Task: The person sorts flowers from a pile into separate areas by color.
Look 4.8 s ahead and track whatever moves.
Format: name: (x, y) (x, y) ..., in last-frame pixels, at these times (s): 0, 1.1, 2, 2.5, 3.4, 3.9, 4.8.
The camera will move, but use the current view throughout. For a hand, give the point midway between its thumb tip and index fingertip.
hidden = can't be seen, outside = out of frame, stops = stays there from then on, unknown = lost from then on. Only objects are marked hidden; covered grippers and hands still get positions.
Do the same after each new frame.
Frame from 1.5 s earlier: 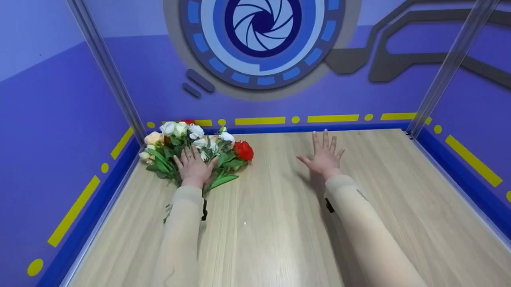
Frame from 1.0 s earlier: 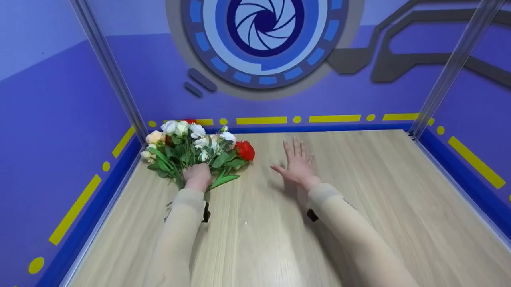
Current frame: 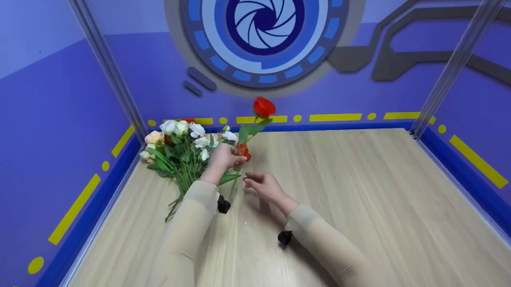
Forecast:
red rose: (248, 137) (293, 136) (400, 149) (402, 160) stops
cream white rose: (185, 147) (185, 147) (185, 147) (183, 148) (193, 157) (208, 150) (260, 162)
left hand: (247, 164) (222, 167) (194, 178) (193, 174) (199, 167) (215, 164) (266, 177)
right hand: (249, 179) (303, 178) (404, 184) (423, 192) (427, 193) (373, 169) (272, 203)

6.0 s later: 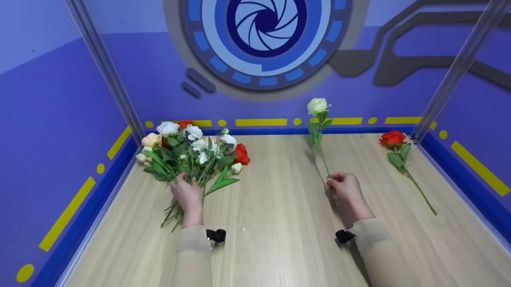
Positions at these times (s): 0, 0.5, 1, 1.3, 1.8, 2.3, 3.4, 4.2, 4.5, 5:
cream white rose: (322, 149) (342, 159) (348, 165) stops
white tulip: (160, 170) (160, 170) (160, 170) (158, 173) (182, 166) (170, 175) (166, 156) (224, 148) (252, 151) (266, 153)
white tulip: hidden (163, 165) (163, 165) (163, 168) (193, 158) (184, 163) stops
peach rose: (165, 157) (165, 157) (164, 160) (163, 163) (197, 147) (189, 147) stops
pale peach rose: hidden hidden hidden hidden (179, 154) (173, 167) stops
left hand: (195, 179) (181, 187) (181, 185) (187, 183) (196, 186) (197, 187) (187, 174) (242, 172) (266, 181) (278, 188)
right hand: (330, 182) (351, 185) (361, 191) (359, 191) (360, 191) (360, 191) (361, 185) (311, 183) (279, 198) (276, 205)

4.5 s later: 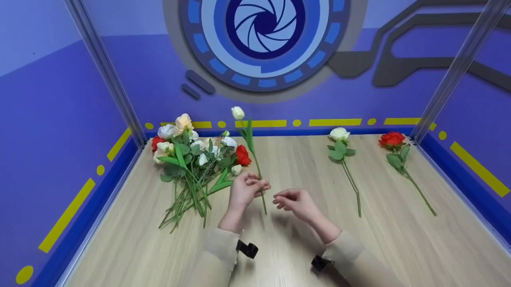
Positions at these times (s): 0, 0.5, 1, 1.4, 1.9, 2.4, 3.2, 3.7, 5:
white tulip: (252, 153) (265, 155) (286, 152) (306, 160) (310, 165) stops
white tulip: (183, 165) (183, 165) (183, 165) (183, 165) (180, 166) (179, 169) (193, 157) (221, 153) (267, 160)
left hand: (266, 183) (278, 189) (239, 177) (204, 183) (199, 187) (199, 180) (212, 173) (234, 173) (276, 185)
right hand: (279, 200) (276, 207) (293, 196) (311, 194) (315, 196) (315, 198) (316, 196) (304, 195) (279, 204)

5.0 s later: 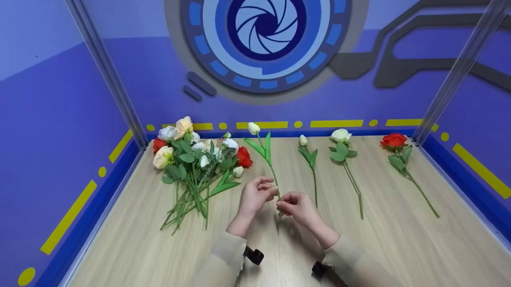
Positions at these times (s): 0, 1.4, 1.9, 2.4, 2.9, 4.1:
white tulip: (269, 162) (316, 167) stops
peach rose: (188, 151) (188, 152) (189, 152) (189, 151) (190, 150) (258, 145)
left hand: (278, 187) (199, 185) (203, 180) (206, 180) (207, 179) (272, 186)
right hand: (280, 206) (318, 190) (318, 192) (319, 194) (320, 191) (276, 204)

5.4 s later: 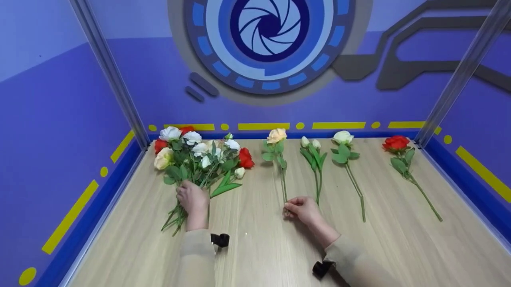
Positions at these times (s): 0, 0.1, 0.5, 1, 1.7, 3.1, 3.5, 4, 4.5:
red rose: (173, 165) (173, 165) (173, 165) (174, 165) (174, 164) (220, 124) (260, 145) (277, 143) (327, 121)
left hand: (200, 188) (199, 190) (196, 193) (194, 191) (191, 187) (240, 170) (275, 184) (284, 187) (223, 188)
right hand: (287, 208) (288, 207) (288, 208) (288, 211) (291, 209) (283, 204) (280, 201) (282, 202) (325, 176)

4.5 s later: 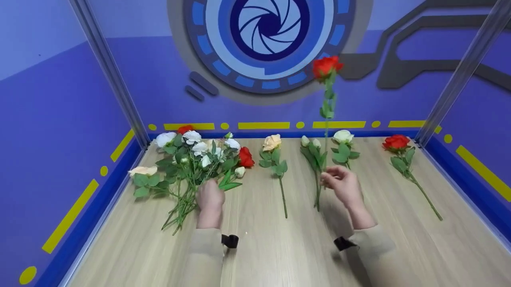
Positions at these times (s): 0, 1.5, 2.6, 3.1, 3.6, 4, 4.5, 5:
red rose: (327, 120) (391, 167) stops
white tulip: (223, 185) (213, 183) (232, 166) (255, 175) (265, 183) (271, 182) (302, 167) (317, 171)
left hand: (223, 187) (214, 188) (238, 170) (259, 177) (269, 182) (262, 179) (206, 175) (170, 196)
right hand: (325, 175) (419, 211) (362, 174) (283, 204) (271, 216) (277, 212) (306, 193) (323, 191)

